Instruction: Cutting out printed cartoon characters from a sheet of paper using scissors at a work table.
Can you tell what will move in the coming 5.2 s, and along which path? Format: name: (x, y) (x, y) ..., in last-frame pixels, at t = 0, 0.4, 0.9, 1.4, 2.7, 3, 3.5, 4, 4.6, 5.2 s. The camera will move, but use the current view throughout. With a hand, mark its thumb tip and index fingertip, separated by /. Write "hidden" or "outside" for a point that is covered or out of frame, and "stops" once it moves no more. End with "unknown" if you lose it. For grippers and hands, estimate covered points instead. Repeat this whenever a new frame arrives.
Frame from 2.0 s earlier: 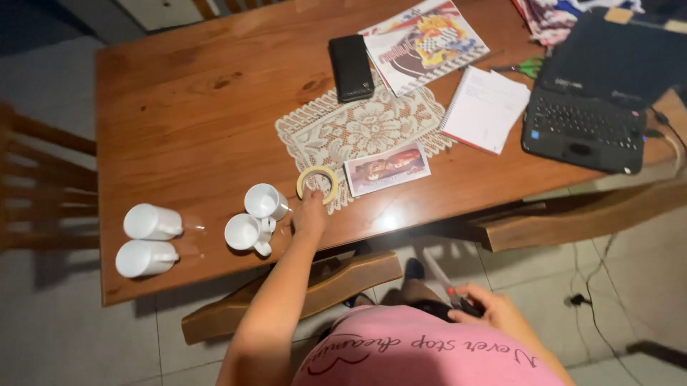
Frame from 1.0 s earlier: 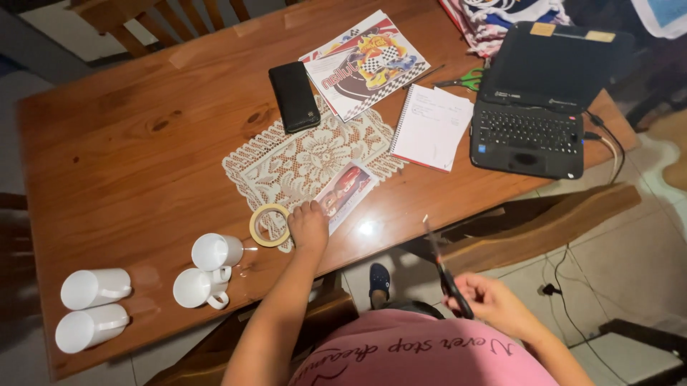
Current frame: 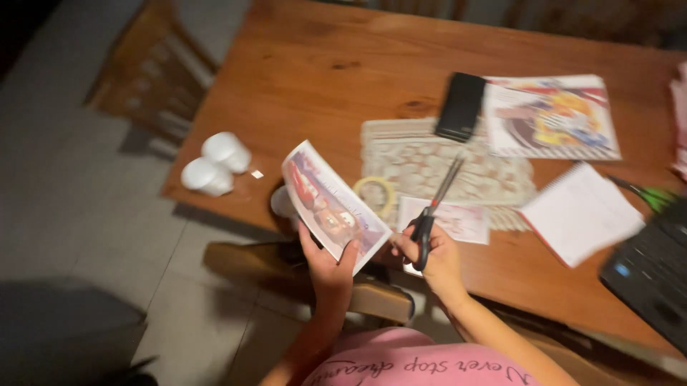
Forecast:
black-handled scissors: (428, 214) (273, 219) (126, 332) (131, 336) (136, 343) (134, 343) (140, 336) (155, 327) (154, 331) (152, 336)
Cars cartoon print: (334, 206) (163, 246) outside outside outside outside outside outside outside outside
left hand: (353, 243)/(304, 219) (209, 286)/(200, 266) outside outside outside outside outside (3, 383)/outside outside outside
right hand: (395, 237)/(405, 238) (247, 267)/(257, 257) (111, 380)/(142, 356) (118, 384)/(152, 356) outside/(157, 361) outside/(155, 363) (137, 382)/(165, 364) (160, 370)/(185, 360) (151, 367)/(180, 356) (144, 367)/(171, 360)

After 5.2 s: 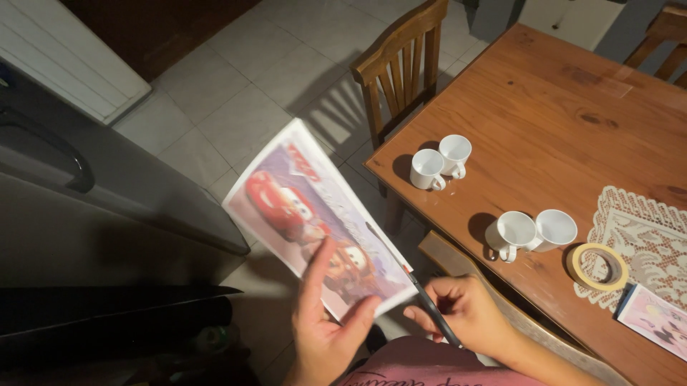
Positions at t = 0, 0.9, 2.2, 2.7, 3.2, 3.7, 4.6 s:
black-handled scissors: (419, 289) (422, 293) (426, 284) (425, 283) (422, 275) (421, 231) (456, 202)
Cars cartoon print: (319, 222) (336, 252) (368, 282) (371, 286) (377, 287) (359, 278) (337, 211)
left hand: (373, 297)/(328, 243) (347, 276)/(294, 237) (366, 279)/(324, 242) (374, 284)/(331, 246) (380, 289)/(343, 252) (357, 277)/(324, 235) (361, 247)/(356, 223)
right hand: (405, 314)/(431, 321) (411, 314)/(429, 325) (417, 304)/(446, 304) (404, 309)/(435, 307) (400, 298)/(425, 302) (402, 263)/(414, 279) (405, 229)/(411, 238)

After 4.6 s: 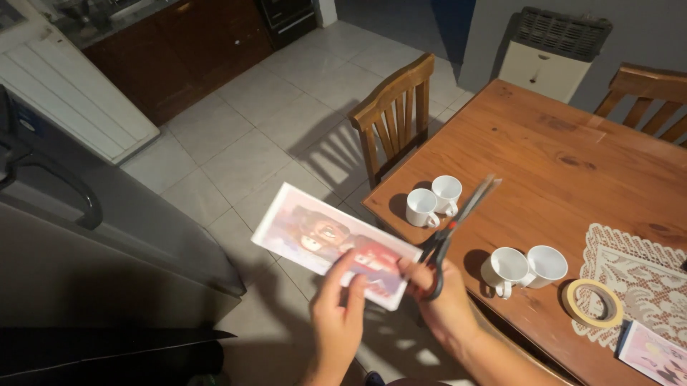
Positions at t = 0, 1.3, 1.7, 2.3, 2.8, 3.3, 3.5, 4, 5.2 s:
black-handled scissors: (447, 236) (408, 321) (408, 326) (408, 326) (410, 322) (411, 322) (413, 324) (417, 322) (425, 320)
Cars cartoon print: (336, 244) (292, 216) (287, 221) (284, 221) (276, 231) (278, 235) (286, 239) (312, 255) (341, 269)
left hand: (358, 279)/(354, 256) (353, 291)/(323, 245) (351, 293)/(322, 249) (349, 296)/(320, 253) (351, 298)/(314, 257) (353, 302)/(314, 259) (360, 307)/(318, 262) (378, 322)/(340, 273) (401, 334)/(368, 288)
right hand: (400, 262)/(406, 271) (401, 372)/(404, 351) (401, 376)/(402, 354) (399, 375)/(405, 358) (401, 369)/(418, 367) (401, 366)/(432, 366) (400, 363)/(437, 368) (402, 355)/(432, 364) (409, 349)/(425, 356)

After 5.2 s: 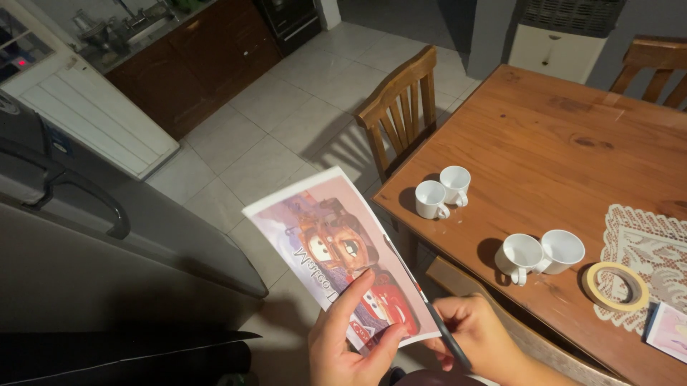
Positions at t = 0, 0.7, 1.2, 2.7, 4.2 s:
black-handled scissors: (432, 309) (434, 316) (432, 314) (439, 316) (453, 271)
Cars cartoon print: (341, 262) (359, 288) (358, 291) (384, 318) (369, 314)
left hand: (402, 322)/(367, 278) (361, 303)/(323, 257) (360, 304)/(323, 260) (388, 325)/(357, 278) (383, 312)/(397, 295)
right hand: (416, 338)/(432, 344) (413, 361)/(428, 349) (422, 344)/(430, 349) (407, 341)/(411, 339) (426, 302)/(439, 275)

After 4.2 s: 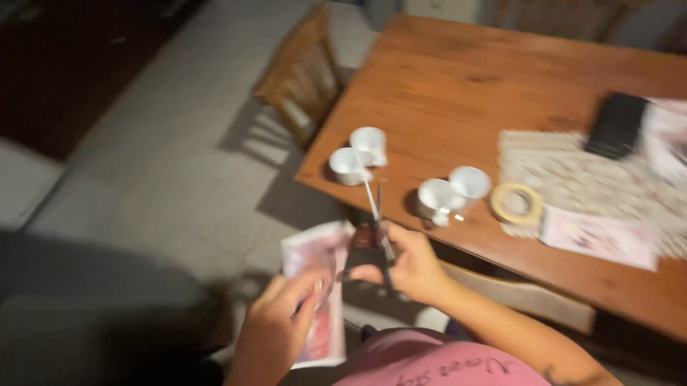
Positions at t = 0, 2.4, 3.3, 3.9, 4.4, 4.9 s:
black-handled scissors: (374, 236) (650, 226) (642, 250) (619, 254) (623, 257) outside
Cars cartoon print: (317, 295) (544, 175) stops
Minnie Mouse cartoon print: (599, 237) (599, 237) (566, 232) (567, 230) (557, 238) (559, 235)
pink-bordered print of a girl: hidden hidden hidden hidden (583, 273) (683, 258)
right hand: (354, 275)/(363, 244) (635, 248)/(656, 250) (608, 256)/(616, 256) (583, 262)/(592, 257) (590, 265)/(596, 263) outside

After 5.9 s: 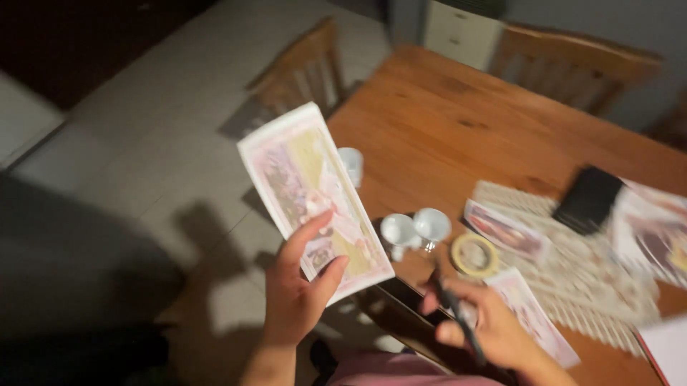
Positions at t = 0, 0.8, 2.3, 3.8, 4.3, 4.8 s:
black-handled scissors: (448, 299) (333, 308) (335, 312) (342, 313) (347, 310) (351, 311)
pink-bordered print of a girl: (315, 204) (153, 216) (161, 223) (158, 234) (162, 239) (202, 250)
left hand: (342, 260)/(331, 219) (233, 288)/(188, 241) (238, 294)/(197, 246) (239, 304)/(198, 259) (240, 306)/(200, 262) (271, 321)/(233, 275)
right hand: (443, 332)/(433, 313) (329, 366)/(348, 344) (327, 364)/(346, 346) (335, 364)/(355, 358) (340, 359)/(365, 356) (336, 353)/(359, 352)

